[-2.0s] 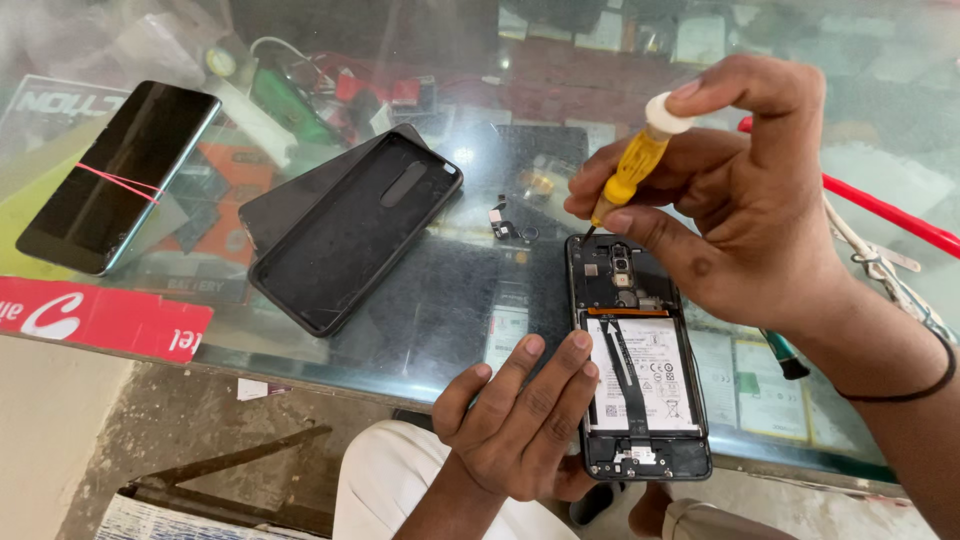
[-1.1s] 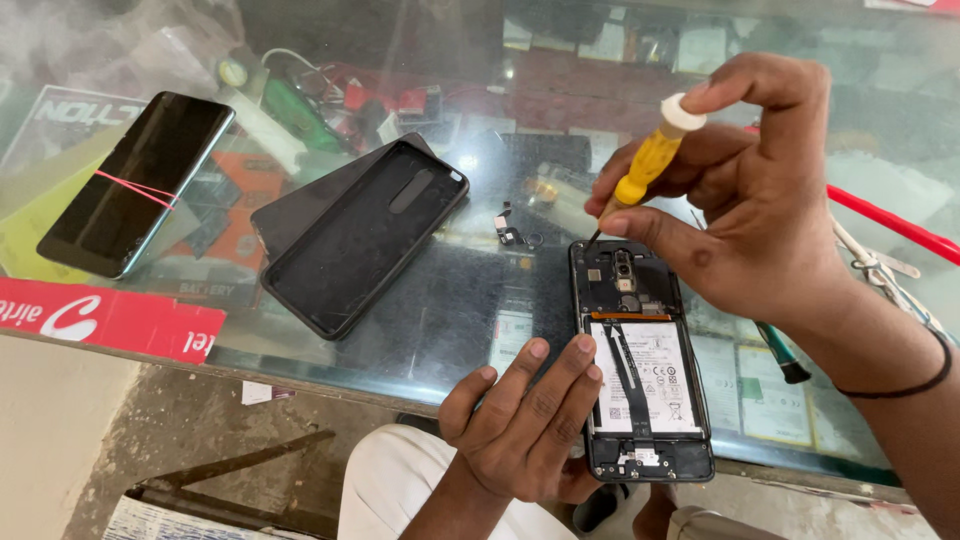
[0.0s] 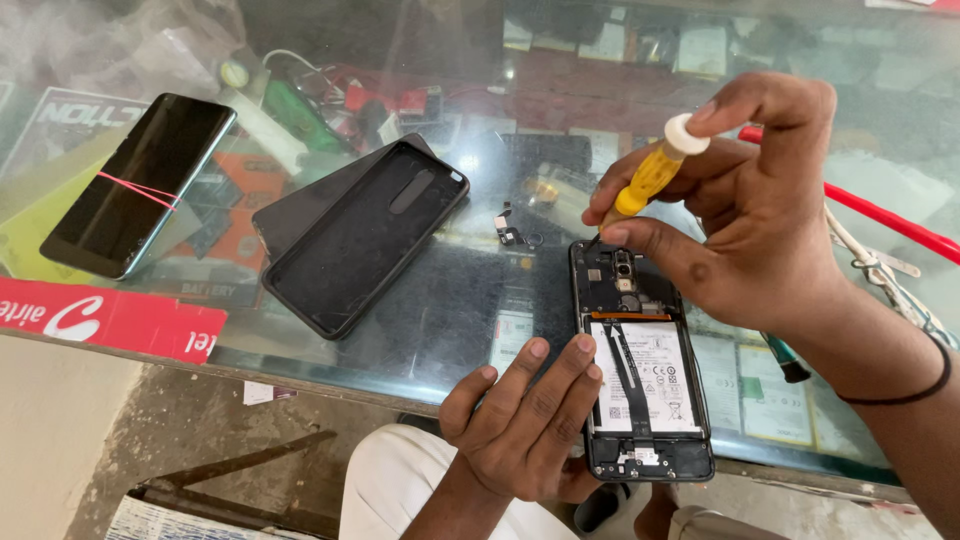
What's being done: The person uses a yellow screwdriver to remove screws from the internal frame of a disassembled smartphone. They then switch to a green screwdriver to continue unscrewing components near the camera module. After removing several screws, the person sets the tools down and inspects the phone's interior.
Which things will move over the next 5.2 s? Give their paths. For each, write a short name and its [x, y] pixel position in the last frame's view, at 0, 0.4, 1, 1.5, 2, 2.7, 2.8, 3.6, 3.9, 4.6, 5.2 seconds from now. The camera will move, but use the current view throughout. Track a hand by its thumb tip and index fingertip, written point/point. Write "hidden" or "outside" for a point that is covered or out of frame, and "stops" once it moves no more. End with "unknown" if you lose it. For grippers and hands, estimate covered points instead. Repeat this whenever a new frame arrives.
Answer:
yellow screwdriver: [646, 180] [639, 174] [659, 169] [678, 165] [662, 178] [650, 194] [656, 207] [661, 191] stops
right hand: [616, 221]/[683, 129] [622, 222]/[695, 122] [628, 196]/[738, 101] [642, 202]/[737, 102] [626, 229]/[717, 125] [632, 236]/[705, 148] [615, 246]/[719, 151] [636, 234]/[718, 145] [638, 229]/[723, 126] [644, 230]/[709, 140] [618, 224]/[728, 126]

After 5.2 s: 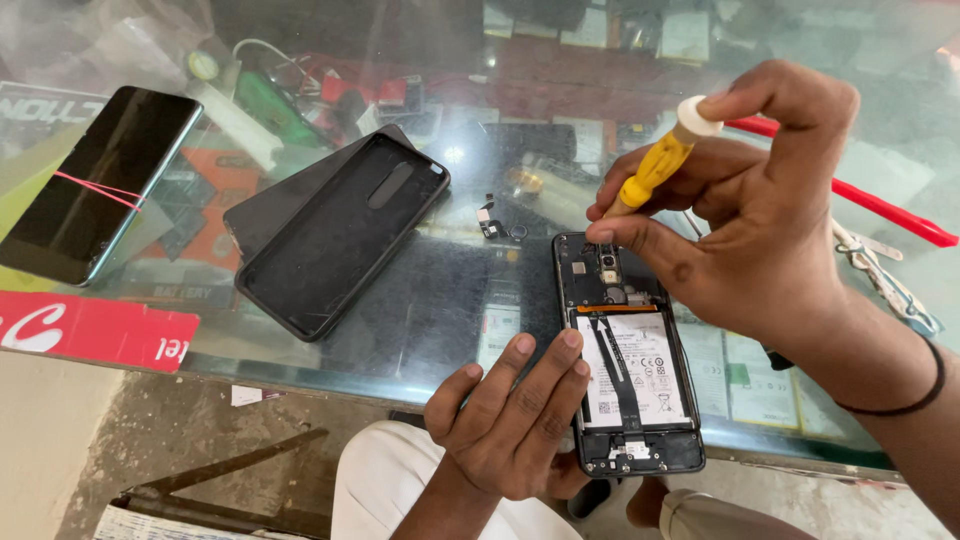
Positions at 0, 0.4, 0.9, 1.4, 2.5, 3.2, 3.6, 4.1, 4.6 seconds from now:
yellow screwdriver: [650, 174] [635, 182] [654, 150] [722, 107] [767, 204] [744, 231] [743, 235] [740, 233] [734, 226]
left hand: [592, 460]/[578, 358] [592, 445]/[578, 354] [586, 455]/[579, 356] [584, 450]/[573, 358] [595, 446]/[575, 351] [578, 442]/[575, 353] [584, 440]/[572, 352] [585, 447]/[568, 352] [592, 442]/[573, 352]
right hand: [604, 214]/[712, 112] [626, 215]/[684, 126] [624, 196]/[702, 78] [675, 156]/outside [716, 249]/[845, 127] [698, 276]/[845, 178] [689, 270]/[831, 161] [687, 287]/[827, 160] [689, 271]/[806, 156]

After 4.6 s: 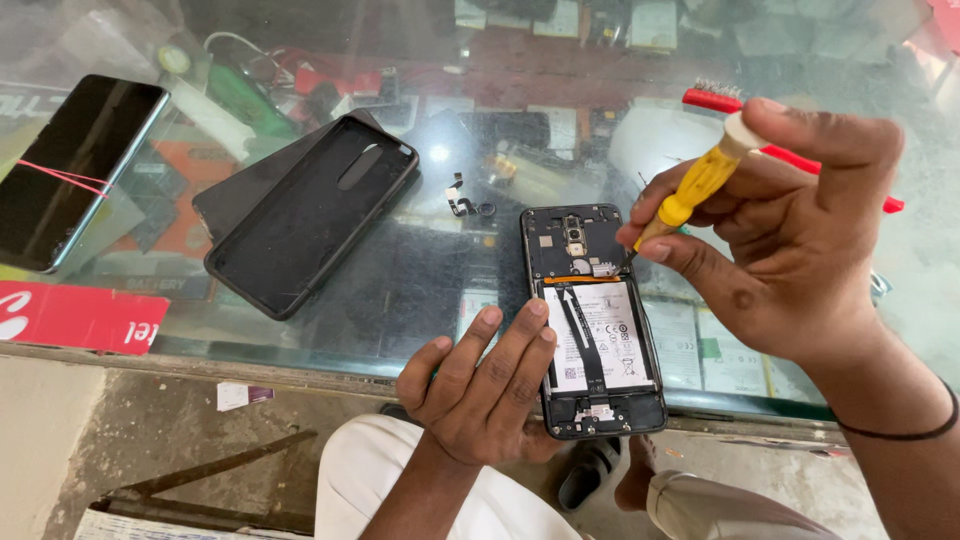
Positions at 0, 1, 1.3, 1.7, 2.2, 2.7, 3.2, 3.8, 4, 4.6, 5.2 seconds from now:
yellow screwdriver: [690, 195] [711, 182] [707, 189] [700, 208] [703, 202] [711, 190] [699, 221] [695, 212] [695, 216] [700, 210] [700, 208]
left hand: [565, 416]/[548, 331] [554, 421]/[547, 328] [553, 423]/[546, 330] [545, 422]/[546, 330] [543, 424]/[546, 330] [554, 421]/[548, 331] [543, 424]/[547, 329] [543, 424]/[547, 328] [542, 426]/[545, 330] [550, 420]/[547, 332] [544, 427]/[547, 329]
right hand: [652, 243]/[751, 121] [666, 229]/[788, 116] [650, 240]/[782, 125] [648, 256]/[786, 135] [662, 243]/[777, 129] [675, 230]/[771, 115] [651, 265]/[784, 146] [664, 252]/[778, 151] [652, 265]/[774, 153] [654, 257]/[791, 135] [647, 257]/[779, 129]

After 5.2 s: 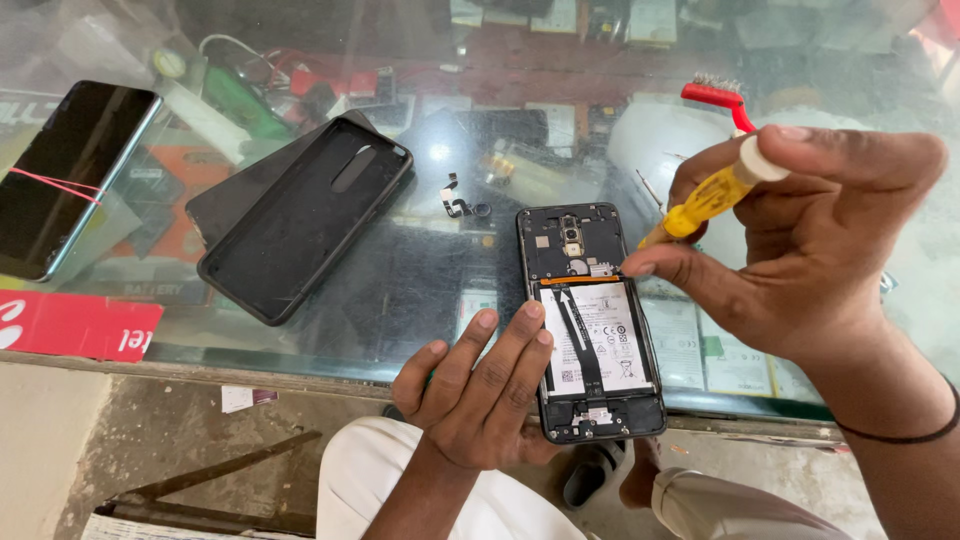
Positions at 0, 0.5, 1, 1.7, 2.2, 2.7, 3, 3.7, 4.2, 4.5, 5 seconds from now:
yellow screwdriver: [699, 206] [699, 197] [703, 196] [702, 206] [695, 215] [692, 214] [712, 199] [671, 156] [650, 163] [647, 168] [643, 174]
left hand: [544, 429]/[547, 329] [554, 428]/[546, 333] [557, 419]/[549, 334] [544, 424]/[547, 330] [545, 422]/[545, 333] [544, 434]/[546, 332] [546, 424]/[546, 332] [576, 416]/[549, 331] stops
right hand: [647, 256]/[779, 124] [670, 236]/[773, 127] [670, 236]/[782, 124] [680, 245]/[774, 136] [685, 239]/[789, 144] [661, 256]/[791, 154] [685, 233]/[809, 130] [642, 210]/[723, 54] [633, 212]/[713, 69] [630, 214]/[703, 74] [626, 220]/[702, 86]

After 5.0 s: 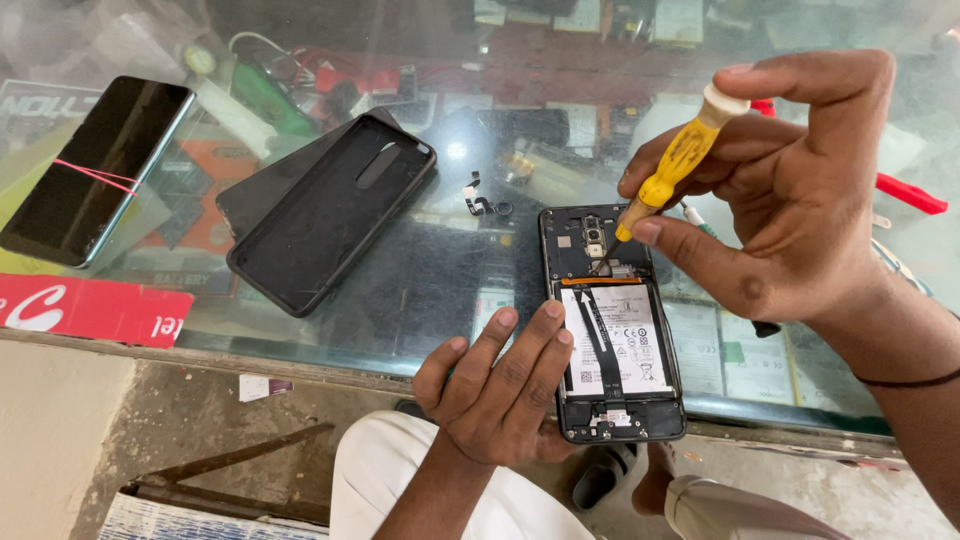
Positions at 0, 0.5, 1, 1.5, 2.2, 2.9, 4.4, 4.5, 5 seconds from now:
yellow screwdriver: [669, 175] [641, 208] [648, 216] [657, 208] [655, 221] [648, 206] [679, 104] [710, 88] [719, 268]
left hand: [587, 422]/[567, 334] [572, 413]/[566, 331] [577, 414]/[565, 333] [582, 415]/[566, 331] [575, 416]/[566, 331] [583, 415]/[565, 328] [607, 421]/[578, 326] [608, 421]/[579, 326] [610, 409]/[575, 318]
right hand: [649, 222]/[735, 87] [631, 243]/[687, 133] [617, 288]/[702, 133] [635, 261]/[697, 136] [619, 272]/[726, 134] [619, 254]/[701, 131] [654, 137]/[748, 49] [686, 122]/[794, 29] [691, 292]/[706, 233]

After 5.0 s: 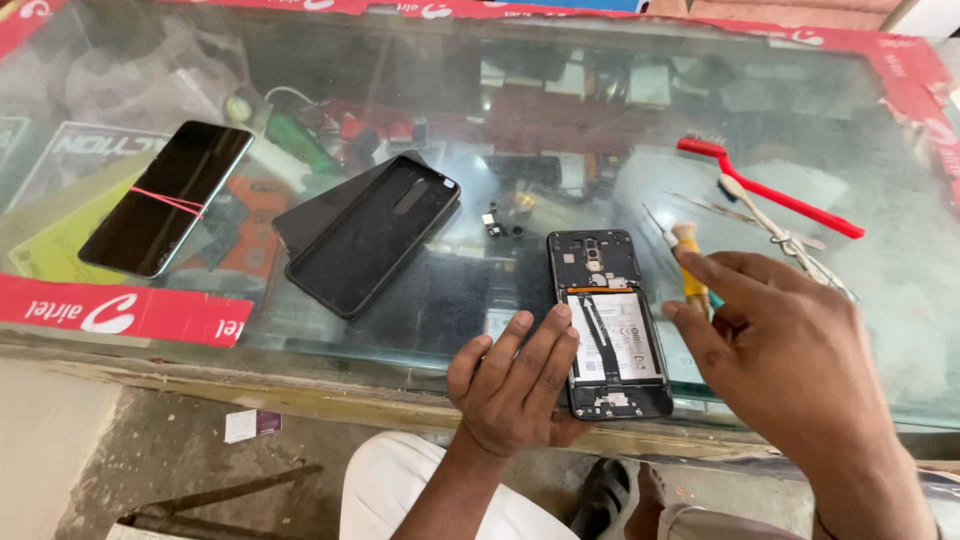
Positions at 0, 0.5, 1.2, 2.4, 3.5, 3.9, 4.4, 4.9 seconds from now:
yellow screwdriver: [693, 276] [662, 287] stops
green screwdriver: [713, 297] [688, 261] [647, 133] [624, 179] [621, 184] stops
right hand: [672, 303]/[682, 254] [707, 288]/[715, 272] [688, 124]/[671, 109] [656, 160]/[640, 158] [660, 168]/[649, 164] stops

